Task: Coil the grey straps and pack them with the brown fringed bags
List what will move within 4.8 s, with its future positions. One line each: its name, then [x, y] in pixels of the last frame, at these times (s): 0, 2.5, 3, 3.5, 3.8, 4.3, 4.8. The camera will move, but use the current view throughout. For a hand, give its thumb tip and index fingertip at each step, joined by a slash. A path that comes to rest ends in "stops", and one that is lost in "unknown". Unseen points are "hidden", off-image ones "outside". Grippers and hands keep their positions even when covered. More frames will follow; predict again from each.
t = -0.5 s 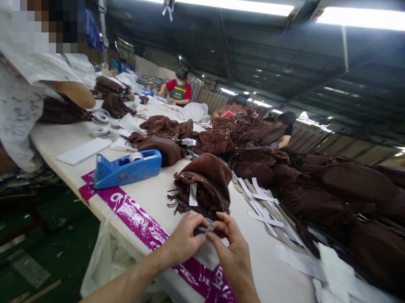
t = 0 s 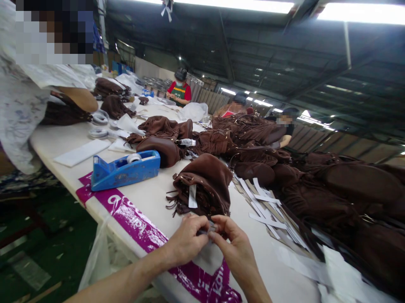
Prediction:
coiled grey strap: [209, 228] hidden hidden [244, 248] stops

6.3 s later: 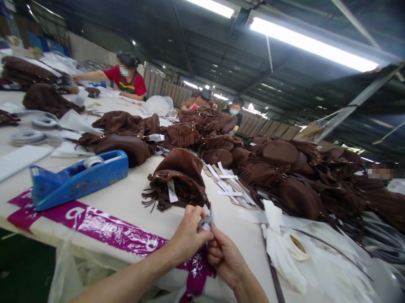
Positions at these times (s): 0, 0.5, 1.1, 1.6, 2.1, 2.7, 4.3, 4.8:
coiled grey strap: [206, 223] [213, 243] [212, 246] [211, 242] [212, 246] [209, 242] hidden hidden
brown fringed bag: [178, 178] [178, 178] [178, 178] [178, 178] [178, 178] [178, 178] hidden [179, 168]
small white paper strip: [208, 220] [218, 236] [218, 243] [217, 241] [218, 240] [214, 238] hidden hidden
left hand: [208, 235]/[206, 224] [205, 232]/[212, 242] [205, 241]/[210, 234] [210, 234]/[207, 226] [205, 236]/[198, 209] [203, 235]/[201, 217] unknown
right hand: [212, 223]/[211, 237] [223, 229]/[226, 248] [223, 234]/[222, 253] [222, 234]/[220, 251] [223, 233]/[221, 250] [219, 233]/[223, 253] unknown

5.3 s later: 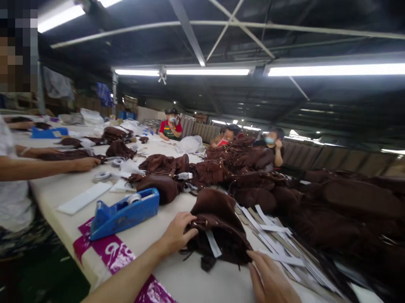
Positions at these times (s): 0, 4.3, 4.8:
brown fringed bag: [216, 227] [212, 211] [212, 211]

